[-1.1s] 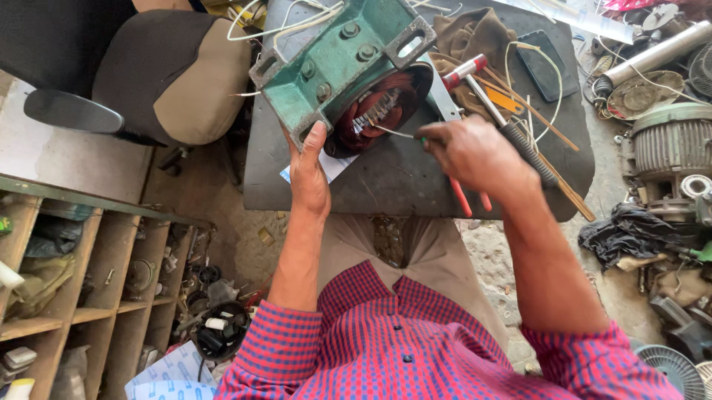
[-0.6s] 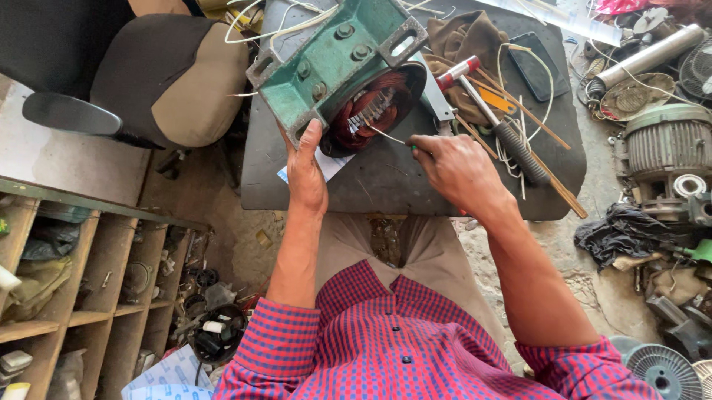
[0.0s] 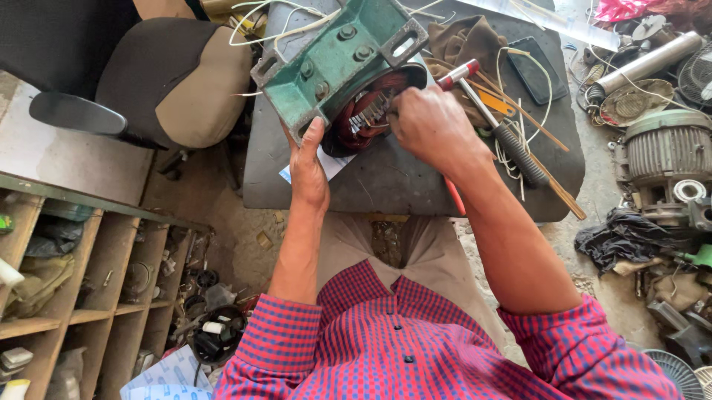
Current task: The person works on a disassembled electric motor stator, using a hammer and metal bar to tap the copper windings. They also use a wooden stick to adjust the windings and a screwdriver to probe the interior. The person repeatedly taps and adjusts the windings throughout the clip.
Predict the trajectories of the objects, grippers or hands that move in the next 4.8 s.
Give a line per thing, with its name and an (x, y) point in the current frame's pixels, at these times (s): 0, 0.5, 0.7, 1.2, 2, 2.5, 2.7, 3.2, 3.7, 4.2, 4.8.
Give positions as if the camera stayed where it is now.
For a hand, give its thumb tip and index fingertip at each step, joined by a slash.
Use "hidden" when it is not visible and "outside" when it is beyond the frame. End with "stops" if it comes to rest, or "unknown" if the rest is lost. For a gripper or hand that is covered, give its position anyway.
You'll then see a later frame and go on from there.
green-handled screwdriver: (389, 118) (412, 129) (446, 143) (427, 152) (422, 144) stops
red-tipped mallet with black grip: (492, 121) (492, 121) (492, 121) (492, 121) (509, 124) (397, 182) (391, 183) stops
left hand: (315, 124)/(296, 97) (323, 120)/(292, 91) (321, 120)/(292, 93) (304, 110)/(291, 78) (327, 125)/(296, 103) (341, 138)/(302, 120) (338, 138)/(299, 121) (343, 136)/(298, 117) stops
right hand: (394, 115)/(405, 116) (414, 134)/(415, 119) (453, 152)/(452, 138) (431, 167)/(429, 145) (498, 153)/(519, 128) (382, 213)/(405, 177) (375, 213)/(398, 176) (372, 210)/(399, 175) (372, 207)/(400, 173) (372, 207)/(400, 172) (368, 208)/(394, 172)

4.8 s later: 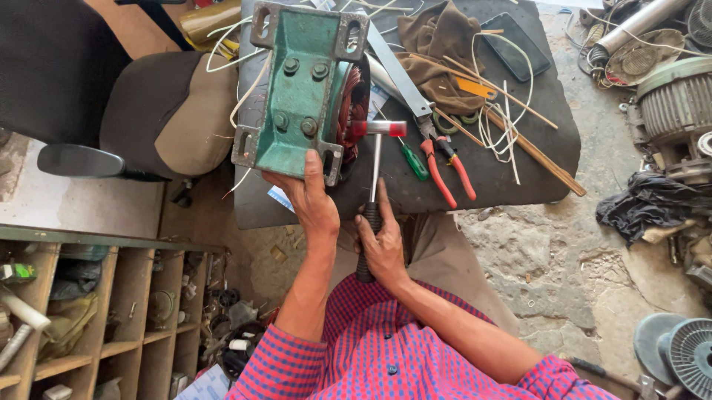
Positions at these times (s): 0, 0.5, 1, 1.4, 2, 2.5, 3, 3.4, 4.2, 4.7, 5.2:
green electric motor stator: (305, 92) (304, 89) (304, 90) (306, 90) (300, 96) (297, 103) (299, 96) (294, 109) (295, 115) (306, 102) (299, 106)
red-tipped mallet with black grip: (374, 191) (372, 189) (366, 190) (368, 190) (415, 179) (494, 142) (485, 133) stops
thin wooden stick: (459, 128) (459, 128) (459, 128) (459, 128) (459, 128) (459, 128) (459, 128) (459, 128) (466, 153) (494, 180) (442, 104)
left hand: (310, 155)/(268, 143) (309, 153)/(269, 141) (310, 153)/(272, 142) (310, 155)/(272, 141) (296, 164)/(258, 150) (257, 176)/(265, 165) (243, 151)/(253, 148) (244, 159)/(233, 137) (260, 151)/(208, 136) (274, 142)/(213, 126) (265, 142)/(209, 124)
right hand: (356, 221)/(379, 180) (355, 219)/(380, 179) (352, 222)/(376, 180) (355, 220)/(381, 180) (402, 217)/(425, 170) (499, 185)/(503, 146) (493, 163)/(493, 135) (495, 189)/(492, 172) (487, 181)/(482, 164) (522, 238)/(521, 217) (467, 148)/(465, 131)

